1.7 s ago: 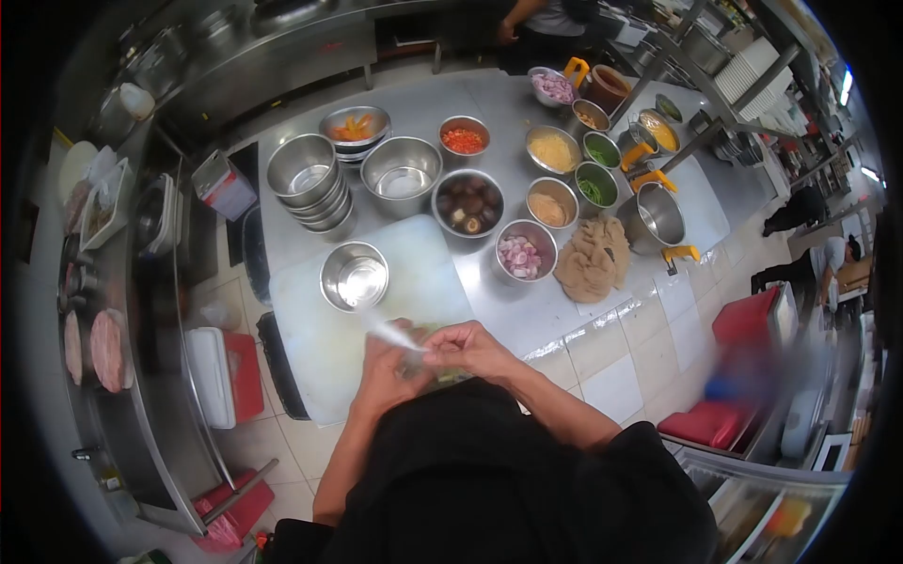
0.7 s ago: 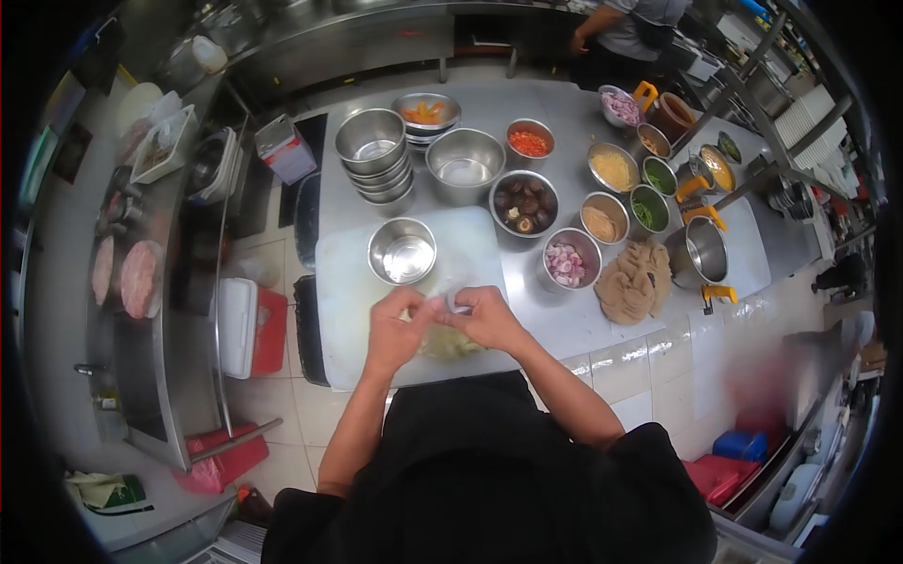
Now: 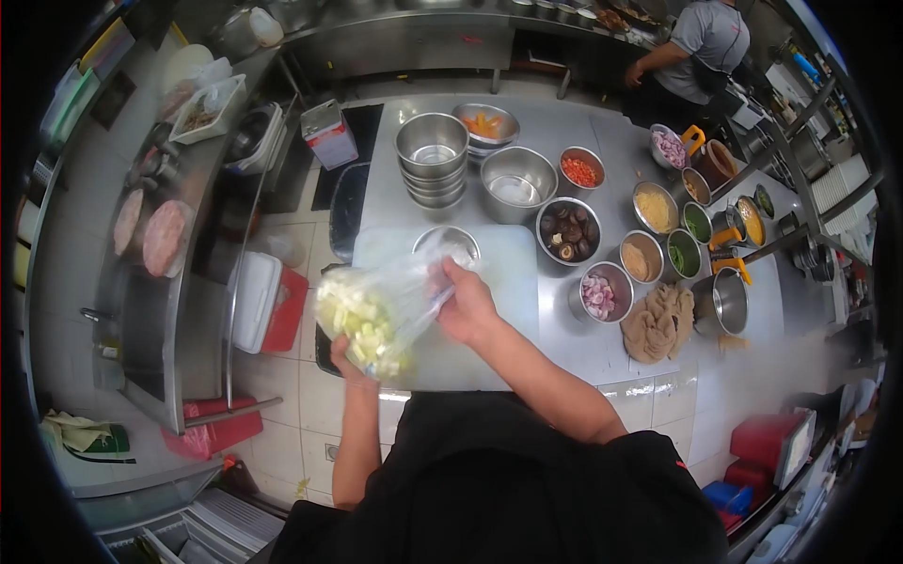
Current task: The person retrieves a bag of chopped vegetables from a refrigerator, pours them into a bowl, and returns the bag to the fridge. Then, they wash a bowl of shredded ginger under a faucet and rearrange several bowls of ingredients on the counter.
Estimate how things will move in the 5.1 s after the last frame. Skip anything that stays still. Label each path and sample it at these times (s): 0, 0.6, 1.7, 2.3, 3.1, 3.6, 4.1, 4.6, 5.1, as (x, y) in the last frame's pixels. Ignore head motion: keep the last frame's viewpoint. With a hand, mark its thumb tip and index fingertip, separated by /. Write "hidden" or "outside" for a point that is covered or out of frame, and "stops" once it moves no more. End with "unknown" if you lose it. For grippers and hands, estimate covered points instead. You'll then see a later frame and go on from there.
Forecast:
clear plastic bag of chopped green vegetables: (372, 313) (366, 248) (388, 236) (370, 239) (367, 246) (341, 271) (321, 291) (344, 326) (343, 332)
left hand: (342, 334)/(360, 295) (370, 252)/(350, 221) (396, 226)/(369, 188) (384, 226)/(354, 191) (373, 240)/(346, 203) (336, 281)/(309, 234) (291, 309)/(276, 279) (318, 356)/(319, 335) (328, 362)/(326, 336)
right hand: (437, 255)/(422, 263) (451, 253)/(420, 272) (440, 278)/(412, 283) (439, 246)/(397, 242) (442, 239)/(399, 232) (458, 237)/(411, 235) (420, 238)/(404, 239) (379, 272)/(376, 267) (323, 322)/(319, 315)

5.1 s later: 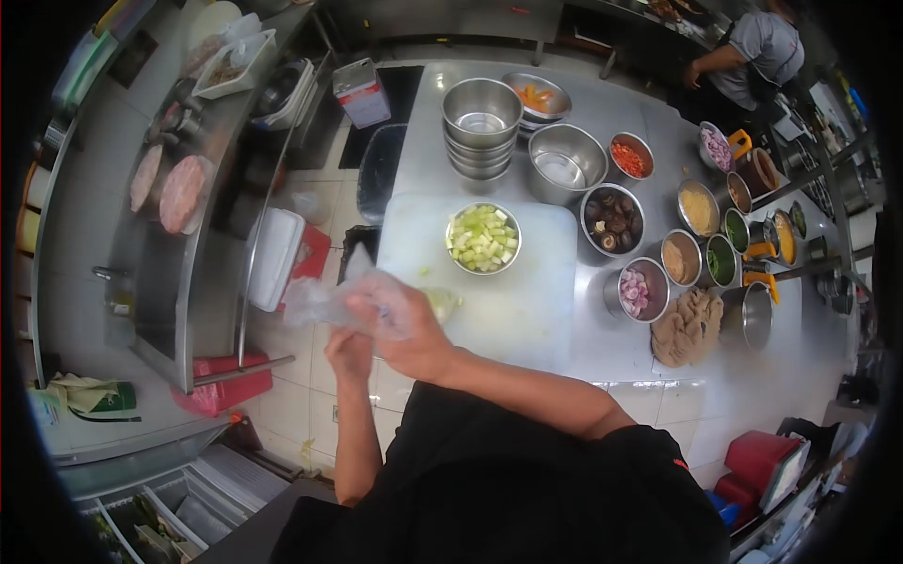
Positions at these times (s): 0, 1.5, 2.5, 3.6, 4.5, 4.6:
clear plastic bag of chopped green vegetables: (370, 305) (410, 320) stops
small steel bowl for chopped green vegetables: (483, 237) (483, 237) (470, 235) (713, 138) (702, 172) (702, 170)
left hand: (350, 333)/(349, 304) (383, 225)/(396, 210) (457, 203)/(475, 191) (277, 267)/(285, 266) (301, 305)/(295, 297) (304, 306)/(297, 298)
right hand: (355, 301)/(350, 292) (511, 307)/(516, 302) (449, 262)/(475, 189) (700, 144)/(714, 114) (695, 171)/(708, 151) (696, 171)/(708, 149)

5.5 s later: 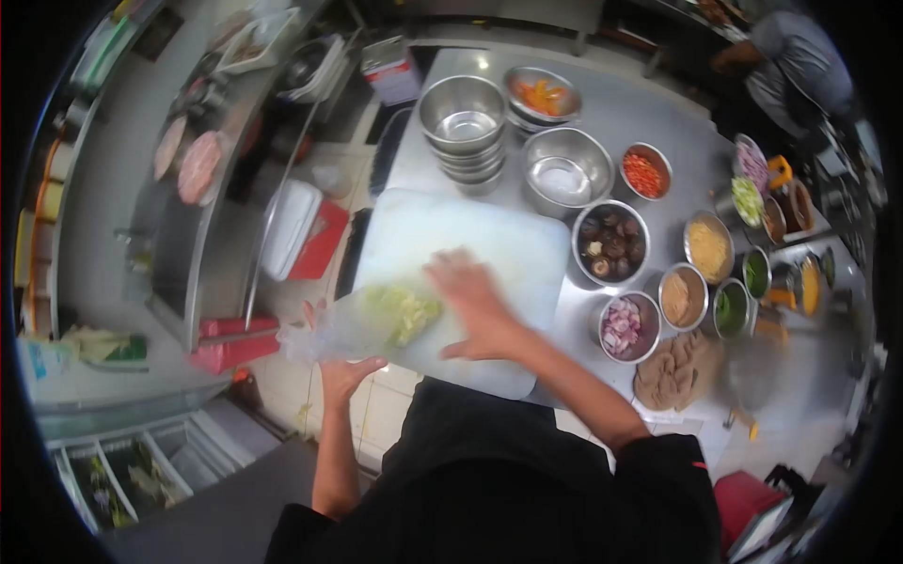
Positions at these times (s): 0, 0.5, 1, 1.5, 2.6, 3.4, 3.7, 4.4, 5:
clear plastic bag of chopped green vegetables: (375, 319) (331, 281) (343, 381) (379, 371) (197, 421) (228, 437) (219, 449) (173, 504) hidden
left hand: (375, 352)/(321, 305) (349, 284)/(356, 280) (262, 253)/(281, 262) (323, 372)/(324, 358) (193, 434)/(199, 437) (214, 446)/(213, 449) (214, 462)/(211, 464) (256, 459)/(264, 462) (291, 438)/(304, 437)
right hand: (447, 347)/(436, 262) (352, 310)/(361, 283) (327, 383)/(330, 376) (348, 378)/(358, 366) (199, 432)/(199, 431) (222, 440)/(224, 435) (210, 457)/(213, 453) (167, 508)/(168, 510) (227, 411)/(228, 409)

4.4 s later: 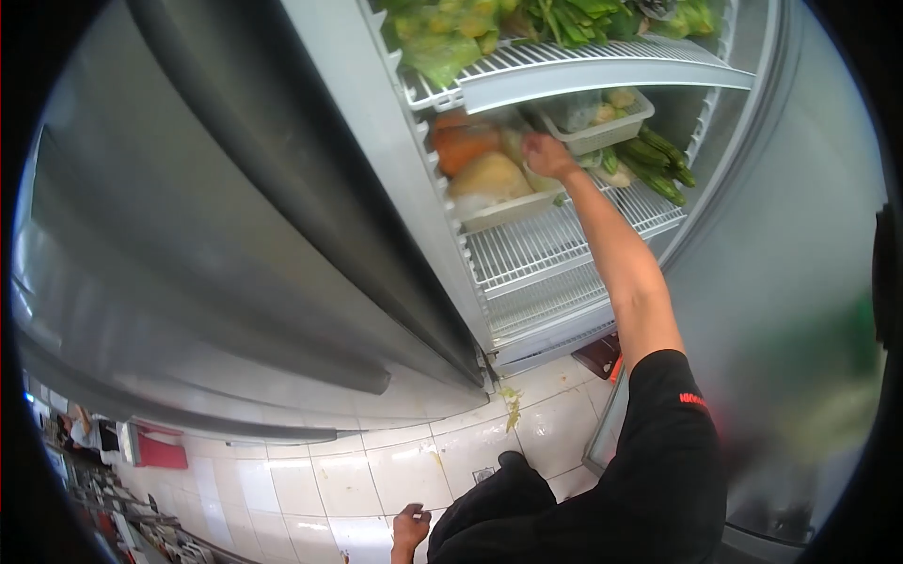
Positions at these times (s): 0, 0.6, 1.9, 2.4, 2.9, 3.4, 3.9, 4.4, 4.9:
left hand: (429, 509)/(421, 503) (420, 537)/(414, 535) unknown
right hand: (528, 151)/(524, 145) (566, 426)/(567, 423) (276, 524)/(279, 521) outside outside outside outside unknown

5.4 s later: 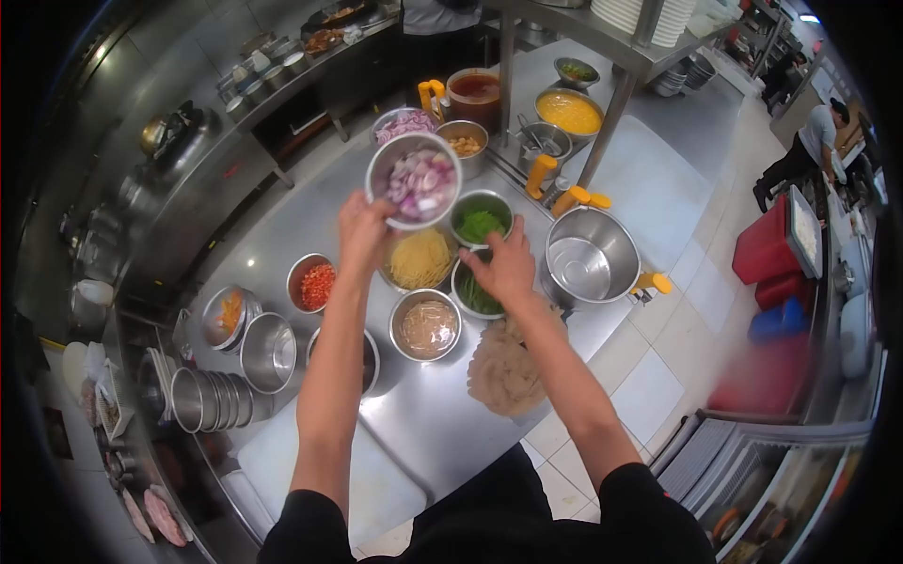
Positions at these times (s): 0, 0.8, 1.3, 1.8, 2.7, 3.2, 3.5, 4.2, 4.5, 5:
steel bowl of red onion chunks: (415, 180) (455, 199) stops
steel bowl of bright green sliced vegetables: (481, 220) (470, 257) (476, 256) (421, 230) (356, 196) stops
steel bowl of thin green beans: (477, 289) (477, 289) (477, 289) (477, 289) (469, 305) (464, 276) (464, 276) (469, 319) (469, 334) (396, 408)
small steel bowl of soaked shredded ginger: (425, 326) (425, 326) (425, 326) (425, 326) (425, 326) (425, 326) (425, 326) (425, 326) (402, 365) (347, 349)
left hand: (392, 202)/(388, 191) (419, 210)/(410, 210) (430, 313)/(429, 296) (413, 270)/(399, 239) (350, 238)/(331, 224) (404, 373)/(397, 362) (416, 389)/(409, 375) (406, 400)/(384, 372) (416, 396)/(405, 387) (362, 393)/(346, 379)
right hand: (465, 253)/(490, 234) (490, 294)/(496, 255) (496, 258)/(507, 265) (457, 227)/(468, 245) (481, 282)/(472, 272) (499, 246)/(497, 232) (511, 307)/(515, 287) (483, 353)/(494, 340) (495, 363)/(503, 349) (440, 311)/(452, 282)

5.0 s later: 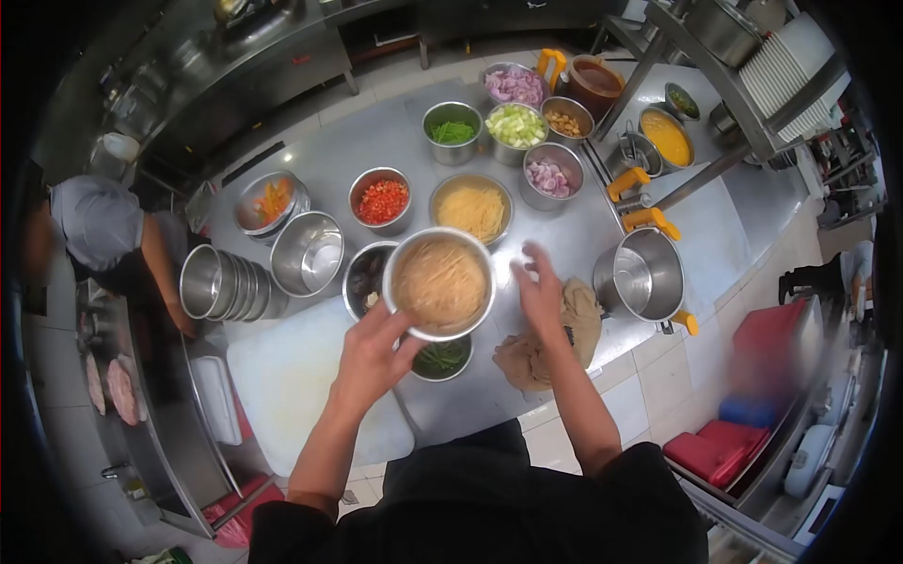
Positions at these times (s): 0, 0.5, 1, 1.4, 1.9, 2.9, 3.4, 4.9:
small steel bowl of soaked shredded ginger: (439, 283) (494, 284) (485, 302) (485, 302) (485, 302) (485, 302) (485, 302) (521, 299)
wide shallow steel ginger bowl: (470, 207) (508, 190) (468, 232) (488, 239) (497, 250) (474, 225) (430, 227) (309, 408)
left hand: (421, 329)/(412, 312) (458, 307)/(463, 292) (441, 253)/(445, 262) (459, 264)/(461, 266) (460, 276)/(458, 225) (440, 260)/(430, 205) (416, 265)/(423, 259) (293, 453)/(309, 442)
right hand: (506, 270)/(522, 247) (540, 209)/(537, 224) (515, 238)/(536, 207) (458, 250)/(465, 221) (467, 266)/(474, 250) (476, 265)/(482, 253) (502, 256)/(497, 241) (552, 301)/(545, 302)

